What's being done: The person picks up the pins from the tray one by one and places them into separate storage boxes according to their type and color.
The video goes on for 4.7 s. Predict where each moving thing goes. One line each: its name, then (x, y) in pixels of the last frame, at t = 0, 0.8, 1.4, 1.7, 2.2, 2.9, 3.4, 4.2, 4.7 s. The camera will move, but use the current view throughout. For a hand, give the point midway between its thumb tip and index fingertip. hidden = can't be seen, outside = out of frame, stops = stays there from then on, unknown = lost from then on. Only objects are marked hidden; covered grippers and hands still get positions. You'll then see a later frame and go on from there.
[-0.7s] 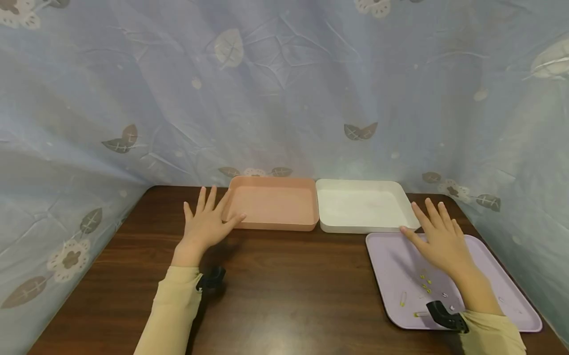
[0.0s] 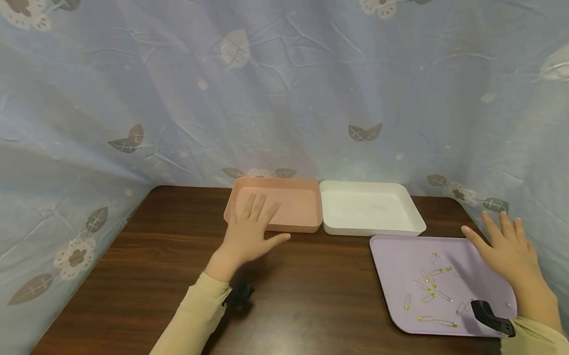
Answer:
purple tray: (452, 286) (452, 286) (452, 286) (452, 287) (429, 287) (383, 284) (349, 281) (321, 277) (319, 277)
left hand: (283, 217) (359, 273) (393, 298) (389, 301) (365, 300) (320, 295) unknown
right hand: (473, 220) (494, 262) (493, 271) (488, 271) (465, 274) (423, 283) (396, 290) (368, 298) (365, 297)

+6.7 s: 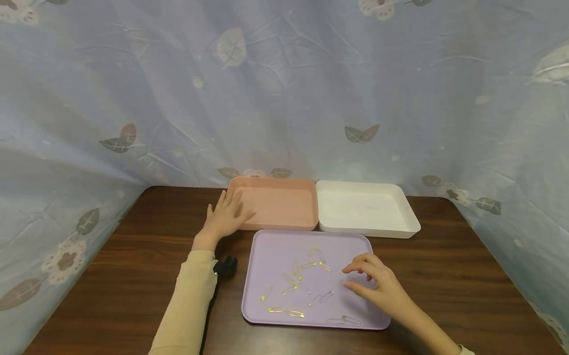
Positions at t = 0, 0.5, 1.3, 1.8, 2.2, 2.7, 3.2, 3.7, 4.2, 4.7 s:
silver safety pin: (326, 296) (326, 296) (326, 296) (327, 295) (328, 295) (327, 294) (332, 280) (327, 259) (309, 233) (293, 211)
right hand: (342, 278) (322, 268) (328, 279) (329, 291) (331, 293) (331, 291) (334, 275) (329, 255) (310, 230) (295, 209)

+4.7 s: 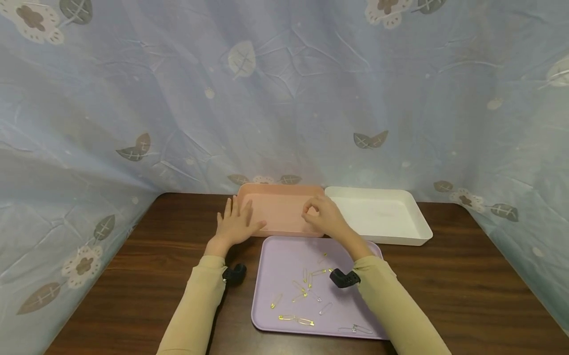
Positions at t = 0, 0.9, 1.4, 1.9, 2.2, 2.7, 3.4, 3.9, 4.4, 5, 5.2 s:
silver safety pin: (301, 217) (292, 205) (288, 215) stops
right hand: (304, 214) (296, 201) (305, 203) (320, 215) (329, 224) (327, 237) (325, 253) (333, 263) stops

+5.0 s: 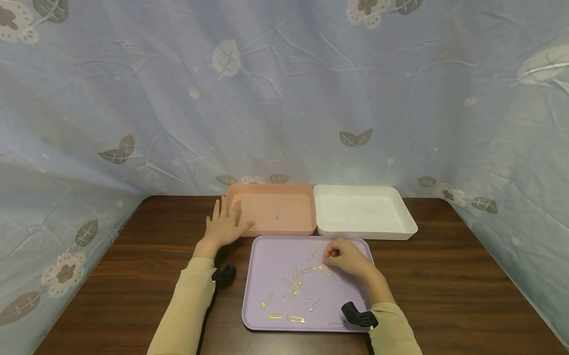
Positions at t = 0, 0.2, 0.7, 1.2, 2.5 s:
small safety pin: (323, 262) (323, 262) (322, 259) (319, 245) (299, 208)
right hand: (324, 260) (324, 260) (325, 257) (320, 243) (302, 205)

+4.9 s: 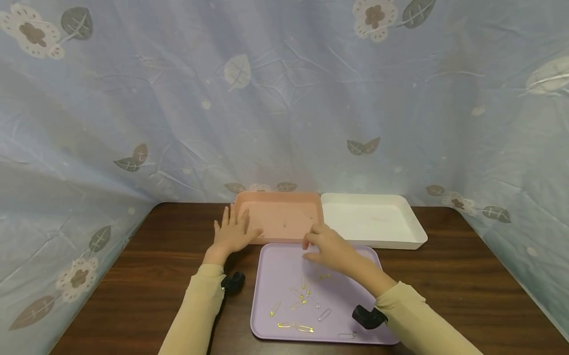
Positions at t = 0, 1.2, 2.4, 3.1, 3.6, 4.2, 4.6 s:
silver safety pin: (325, 315) (325, 315) (324, 312) (320, 304) (310, 283) (301, 251) (295, 225)
right hand: (304, 252) (328, 310) (329, 311) (325, 298) (316, 277) (305, 246) (299, 225)

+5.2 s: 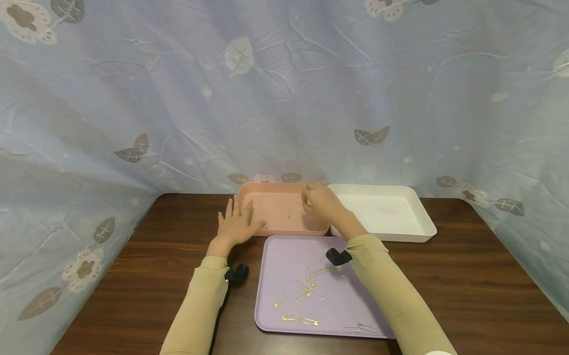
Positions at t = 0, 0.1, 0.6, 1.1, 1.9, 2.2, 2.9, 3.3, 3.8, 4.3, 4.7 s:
right hand: (304, 203) (305, 203) (301, 201) (304, 206) (314, 231) (316, 247) (318, 283) (318, 291) stops

